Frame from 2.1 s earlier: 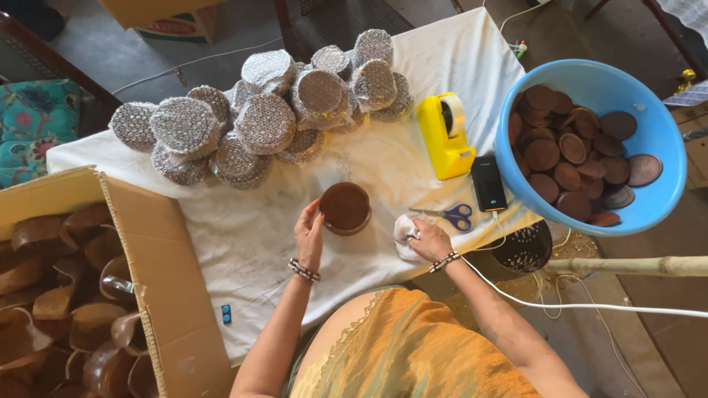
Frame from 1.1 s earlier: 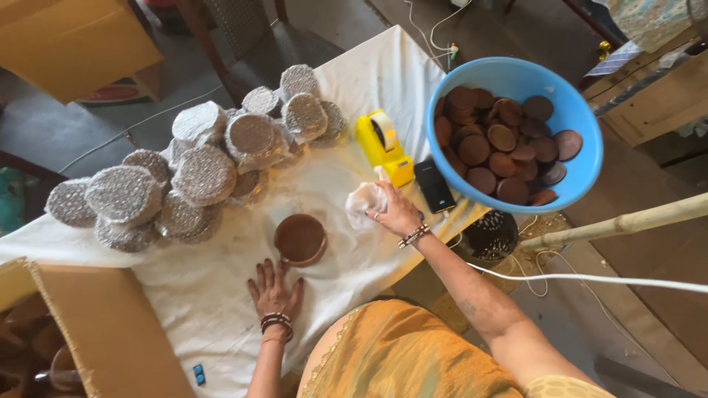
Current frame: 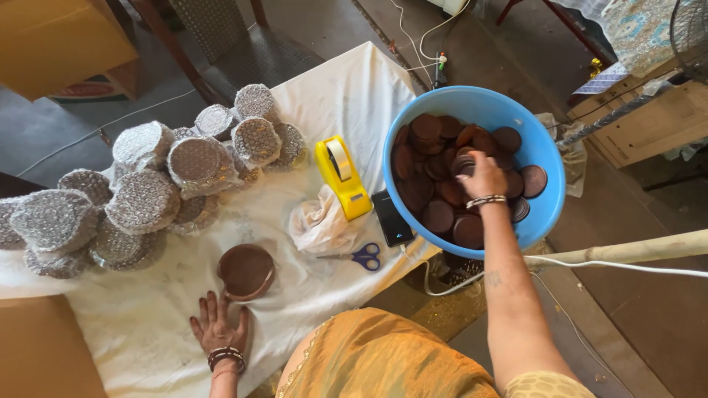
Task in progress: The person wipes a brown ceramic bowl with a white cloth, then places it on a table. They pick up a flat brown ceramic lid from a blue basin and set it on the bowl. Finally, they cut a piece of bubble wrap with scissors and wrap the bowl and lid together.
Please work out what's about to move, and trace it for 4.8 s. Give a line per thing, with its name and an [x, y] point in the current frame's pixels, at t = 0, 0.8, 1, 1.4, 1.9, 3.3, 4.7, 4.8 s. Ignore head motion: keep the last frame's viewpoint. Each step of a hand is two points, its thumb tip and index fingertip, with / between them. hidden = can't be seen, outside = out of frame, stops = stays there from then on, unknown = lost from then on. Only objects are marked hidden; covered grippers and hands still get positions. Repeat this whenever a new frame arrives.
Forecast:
right hand: [458, 178]/[471, 154] [415, 150]/[427, 132] [423, 190]/[426, 176] [474, 137]/[483, 130] [440, 164]/[440, 148] [490, 149]/[498, 148] [475, 143]/[473, 151] [474, 137]/[466, 151]

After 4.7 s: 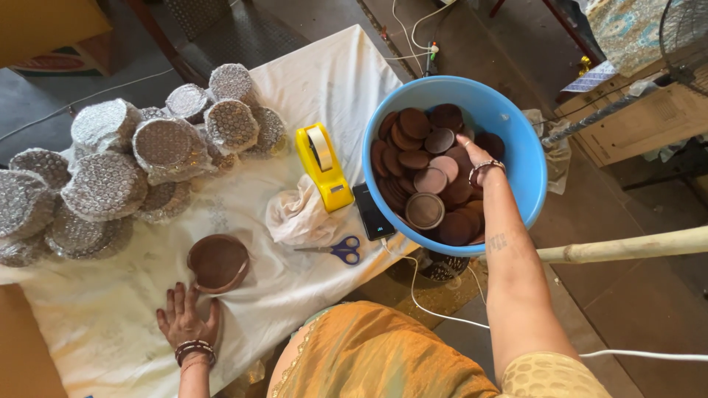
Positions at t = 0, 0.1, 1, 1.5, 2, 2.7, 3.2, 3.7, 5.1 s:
flat brown ceramic lid: hidden hidden hidden [434, 137] [448, 122] [339, 164] [215, 274] [228, 253] [166, 270]
flat brown ceramic lid: hidden hidden hidden hidden hidden [333, 144] [218, 241] [245, 238] [210, 258]
left hand: [214, 301]/[194, 284] [213, 301]/[193, 284] [215, 298]/[194, 281] [215, 299]/[194, 283] [216, 300]/[195, 282] [219, 298]/[197, 280] [224, 296]/[200, 277] [207, 274]/[200, 267] [154, 275]/[143, 282]
right hand: [458, 135]/[456, 143] [457, 129]/[448, 143] [467, 150]/[472, 155] [435, 142]/[444, 137] [450, 122]/[463, 127] [343, 164]/[349, 154] [235, 249]/[228, 245] [262, 232]/[251, 225] [241, 254]/[228, 251]

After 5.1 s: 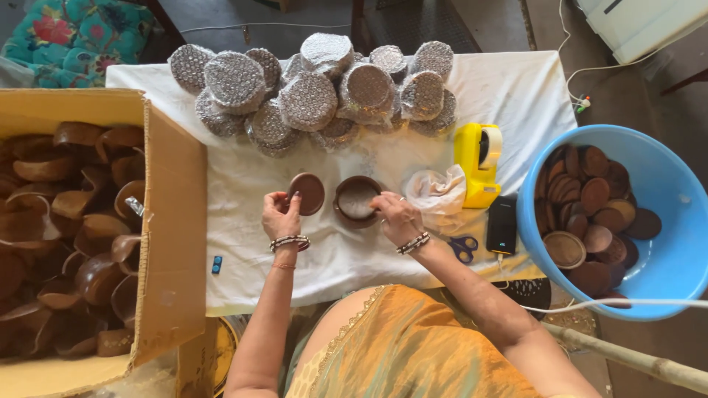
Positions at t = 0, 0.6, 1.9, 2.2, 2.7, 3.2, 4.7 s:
flat brown ceramic lid: [306, 193] [357, 198] [351, 205] stops
left hand: [298, 193]/[286, 195] [344, 194]/[334, 190] [344, 202]/[339, 194] stops
right hand: [383, 210]/[375, 203] [400, 223]/[400, 220] [659, 187]/[631, 189] [644, 228]/[635, 235] [606, 215]/[600, 239] [638, 163]/[619, 173] [656, 187]/[680, 179]

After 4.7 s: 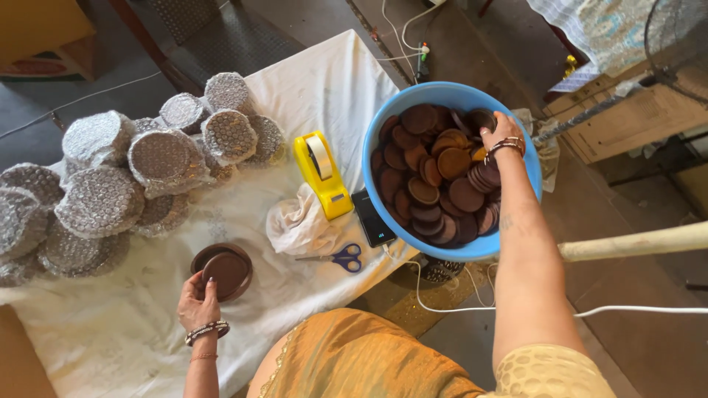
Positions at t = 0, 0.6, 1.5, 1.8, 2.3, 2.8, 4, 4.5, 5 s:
flat brown ceramic lid: [225, 274] [224, 273] [192, 293] [200, 291] [199, 291] [191, 299] stops
flat brown ceramic lid: hidden hidden [382, 183] [284, 232] [233, 272] stops
left hand: [211, 279]/[202, 271] [212, 277]/[202, 269] [179, 306]/[173, 302] [190, 305]/[184, 300] [189, 306]/[184, 301] [182, 312]/[175, 307] stops
right hand: [482, 127]/[495, 112] [453, 136]/[450, 123] [399, 174]/[396, 166] [295, 220]/[292, 213] [314, 219]/[313, 213] [432, 206]/[434, 176] [443, 170]/[437, 150] [486, 176]/[508, 160] [480, 172]/[482, 165]

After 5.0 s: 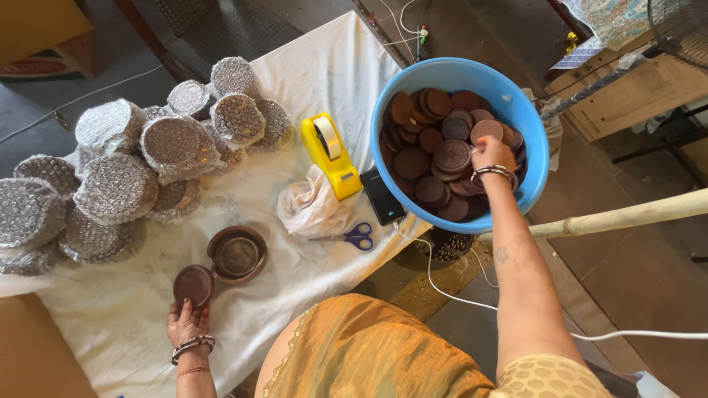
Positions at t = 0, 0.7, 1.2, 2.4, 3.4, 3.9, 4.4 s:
flat brown ceramic lid: [452, 156] [430, 122] [261, 234] [233, 256] hidden hidden hidden
flat brown ceramic lid: hidden [437, 162] [437, 162] [432, 160] [229, 256] stops
right hand: [479, 147]/[480, 141] [440, 114]/[449, 112] [262, 221]/[263, 211] [434, 160]/[439, 146] [280, 234]/[275, 226] [457, 150]/[476, 129] [397, 182]/[399, 171]

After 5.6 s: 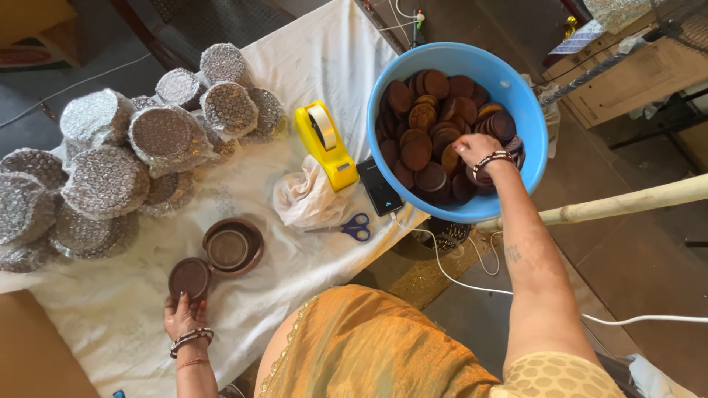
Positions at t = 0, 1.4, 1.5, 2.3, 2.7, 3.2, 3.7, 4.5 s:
flat brown ceramic lid: [189, 280] [198, 276] [200, 275] [208, 270] [209, 270] [187, 257] [209, 234] hidden
flat brown ceramic lid: hidden [434, 139] [425, 138] [227, 240] [227, 240] hidden hidden hidden
flat brown ceramic lid: hidden [441, 123] [434, 121] [267, 215] [245, 229] [247, 239] [247, 239] hidden
left hand: [183, 293]/[175, 290] [191, 290]/[184, 286] [193, 289]/[185, 284] [202, 282]/[194, 278] [203, 281]/[196, 278] [176, 273]/[173, 267] [196, 244]/[193, 237] [283, 253]/[259, 215]
right hand: [455, 146]/[456, 145] [446, 125]/[450, 117] [439, 123]/[443, 115] [266, 206]/[273, 199] [253, 210]/[257, 202] [287, 226]/[288, 227] [287, 235]/[287, 234] [385, 140]/[384, 144]

